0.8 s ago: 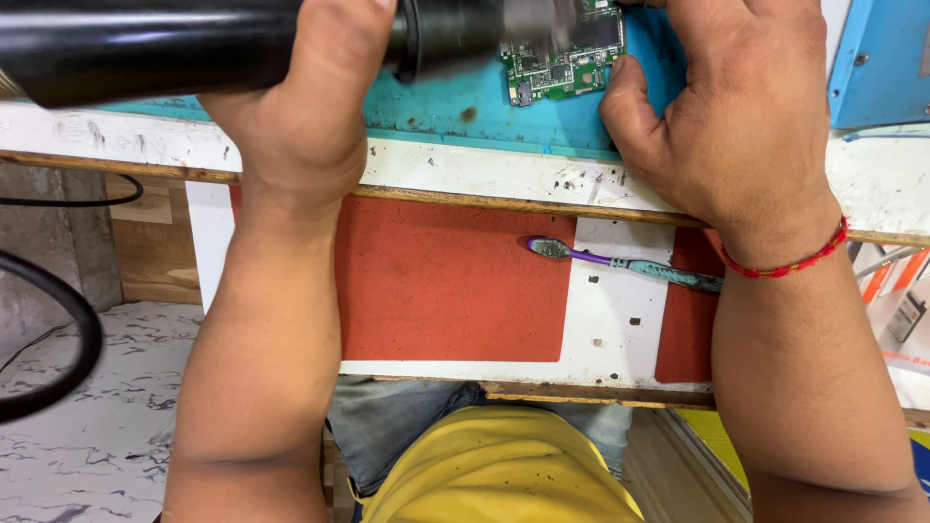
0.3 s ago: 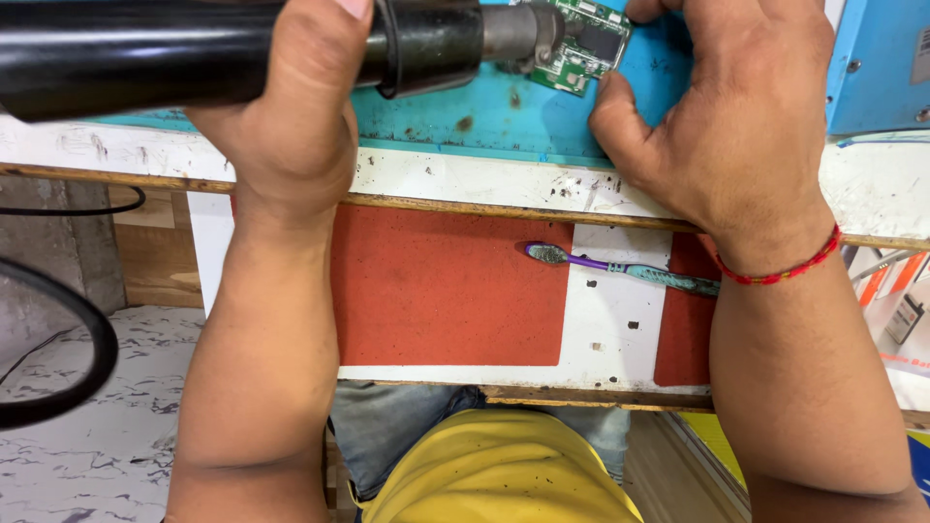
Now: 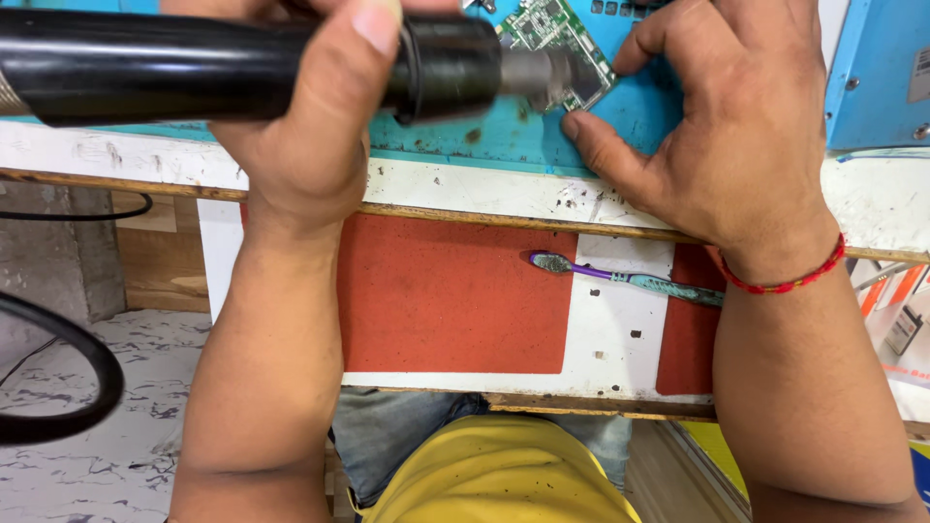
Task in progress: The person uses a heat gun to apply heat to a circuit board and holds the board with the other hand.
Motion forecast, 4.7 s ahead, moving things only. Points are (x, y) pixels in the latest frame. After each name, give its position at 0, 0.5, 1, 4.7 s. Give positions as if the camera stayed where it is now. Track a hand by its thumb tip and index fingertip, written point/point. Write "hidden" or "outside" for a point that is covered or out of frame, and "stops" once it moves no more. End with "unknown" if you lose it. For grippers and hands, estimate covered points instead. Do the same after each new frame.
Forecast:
black heat gun: (276, 68) (275, 71) (261, 54) (266, 58)
green circuit board: (555, 55) (567, 58) (570, 86) (563, 67)
left hand: (364, 15)/(337, 24) (379, 25)/(377, 44) outside/(338, 23) outside/(301, 16)
right hand: (624, 130)/(661, 90) (659, 110)/(663, 60) (675, 111)/(642, 54) (668, 103)/(663, 62)

